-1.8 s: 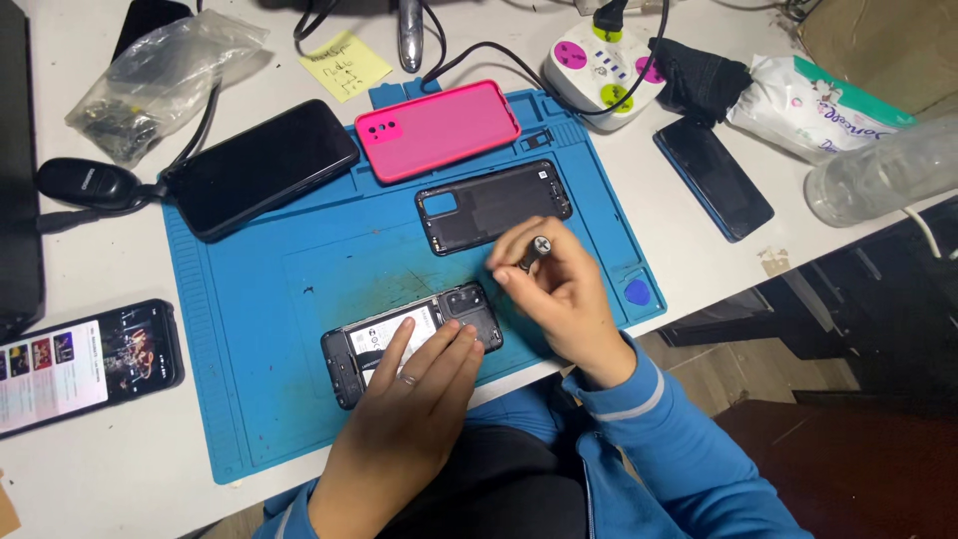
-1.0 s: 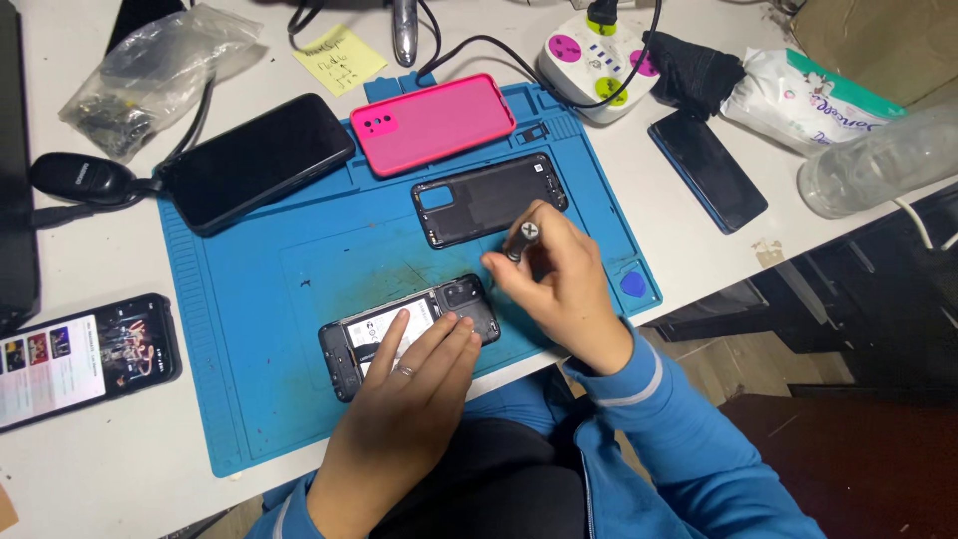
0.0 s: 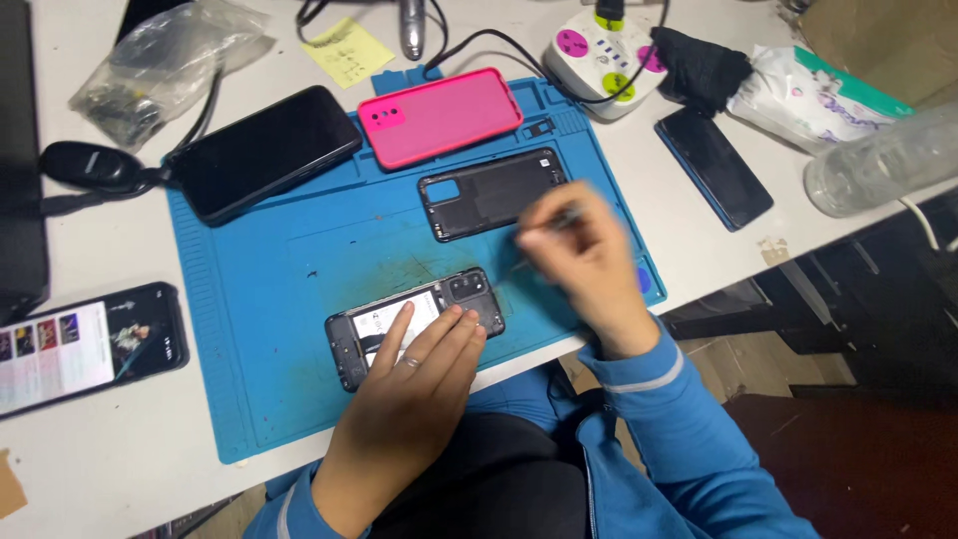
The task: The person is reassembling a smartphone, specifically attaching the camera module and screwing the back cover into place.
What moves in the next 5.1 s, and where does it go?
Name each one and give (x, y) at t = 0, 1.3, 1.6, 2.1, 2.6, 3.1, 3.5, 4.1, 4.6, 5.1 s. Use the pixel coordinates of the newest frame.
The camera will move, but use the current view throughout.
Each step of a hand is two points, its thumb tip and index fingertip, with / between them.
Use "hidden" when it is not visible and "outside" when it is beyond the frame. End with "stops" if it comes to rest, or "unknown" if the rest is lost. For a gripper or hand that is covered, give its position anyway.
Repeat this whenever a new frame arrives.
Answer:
black and silver precision screwdriver: (542, 240) (567, 240) (568, 238) (565, 241) (566, 238) (546, 262) (557, 254) stops
left hand: (457, 365)/(479, 332) (295, 266)/(299, 264) (293, 274)/(302, 271) (295, 266)/(301, 262) (307, 261)/(306, 256) (465, 317)/(466, 319) (502, 306)/(494, 310) stops
right hand: (508, 245)/(523, 232) (564, 224)/(569, 215) (566, 222)/(570, 216) (565, 222)/(567, 216) (566, 221)/(569, 215) (535, 268)/(538, 254) (554, 249)/(556, 232) stops

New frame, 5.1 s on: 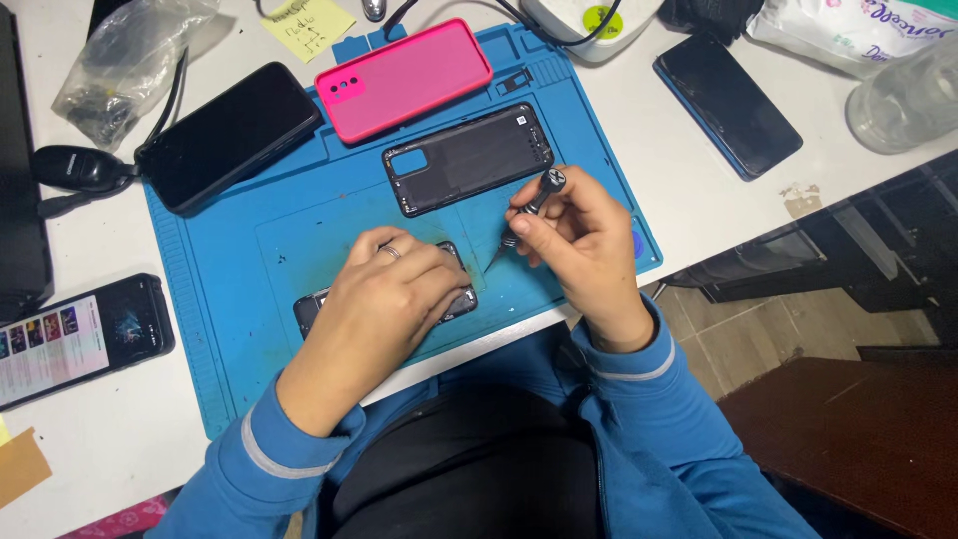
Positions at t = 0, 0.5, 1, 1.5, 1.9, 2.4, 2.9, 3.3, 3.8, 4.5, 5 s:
left hand: (461, 287)/(461, 293) (461, 289)/(462, 289) (461, 287)/(465, 282) (458, 294)/(463, 287) (452, 298)/(463, 294) (452, 309)/(471, 297) (446, 319)/(468, 297) (441, 307)/(464, 292) (441, 307)/(465, 288) (448, 307)/(465, 291) (435, 312)/(463, 294)

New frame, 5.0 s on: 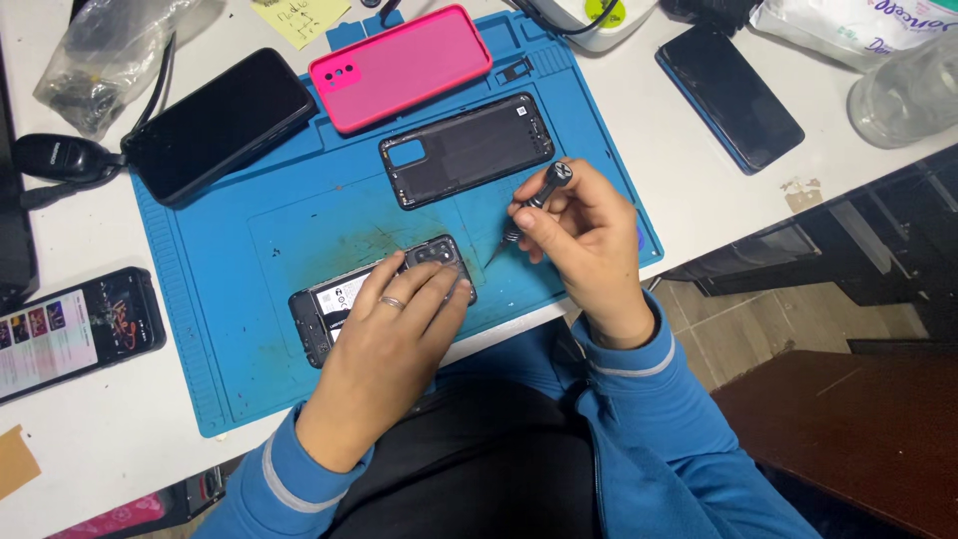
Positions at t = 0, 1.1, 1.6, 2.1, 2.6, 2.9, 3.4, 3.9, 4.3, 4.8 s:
black and silver precision screwdriver: (522, 220) (494, 229) (490, 231) (491, 229) (484, 240) (475, 250) (471, 267) (462, 260) (465, 251) (466, 259)
left hand: (434, 306)/(463, 288) (433, 311)/(450, 301) stops
right hand: (516, 208)/(524, 196) (483, 234)/(490, 217) (477, 238)/(486, 220) (478, 236)/(486, 221) (467, 249)/(471, 231) (492, 227)/(470, 236) (476, 256)/(458, 256) (458, 262)/(456, 258) (476, 235)/(454, 236) (446, 268)/(464, 250)

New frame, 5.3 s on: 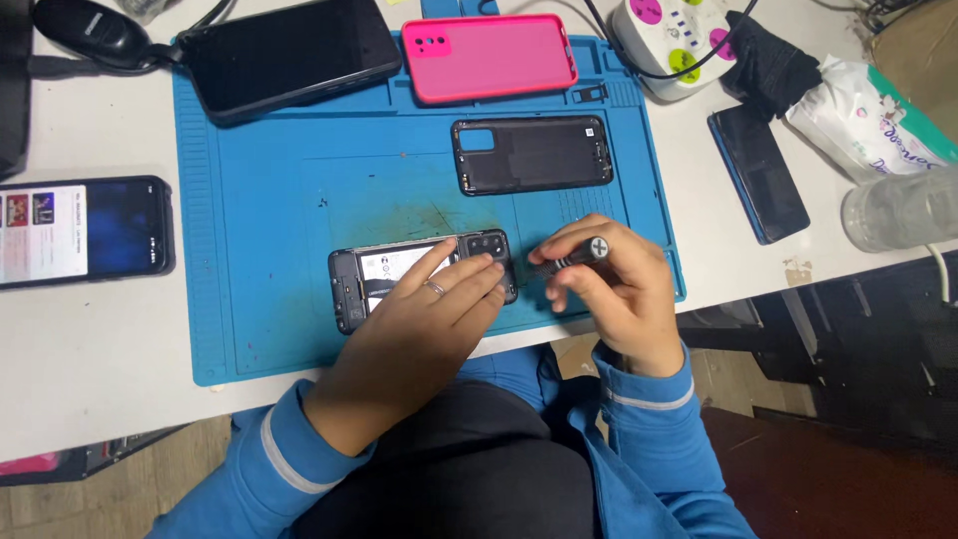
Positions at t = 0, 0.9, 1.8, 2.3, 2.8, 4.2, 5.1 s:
black and silver precision screwdriver: (558, 266) (564, 266) (557, 247) (550, 258) (549, 271) (549, 257) (592, 248)
right hand: (559, 270)/(544, 262) (595, 259)/(530, 223) (573, 237)/(558, 225) (562, 253)/(550, 237) (581, 269)/(525, 259) (578, 244)/(546, 233) (584, 234)/(601, 239)

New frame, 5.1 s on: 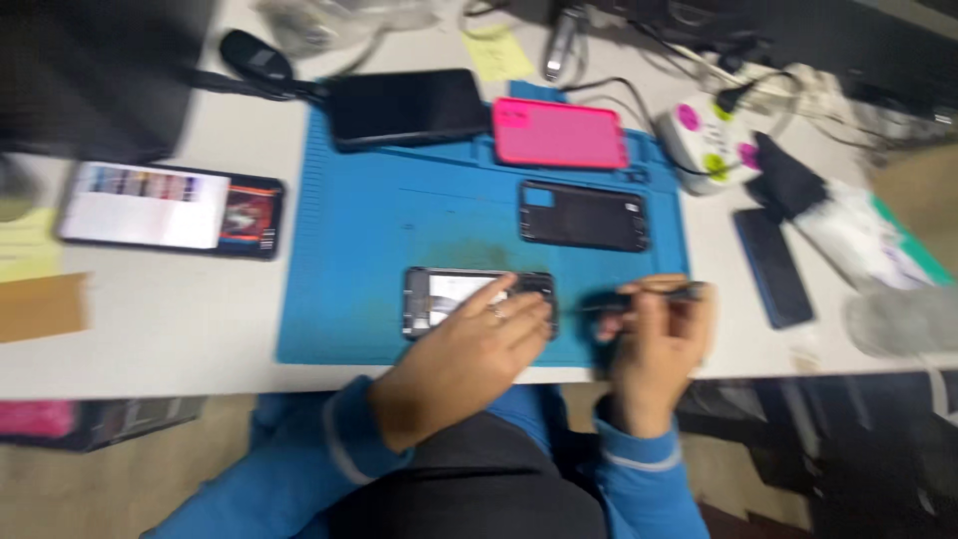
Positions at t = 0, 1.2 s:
left hand: (520, 350)/(547, 330) (396, 229)/(394, 229)
right hand: (632, 288)/(644, 295) (665, 288)/(658, 287)

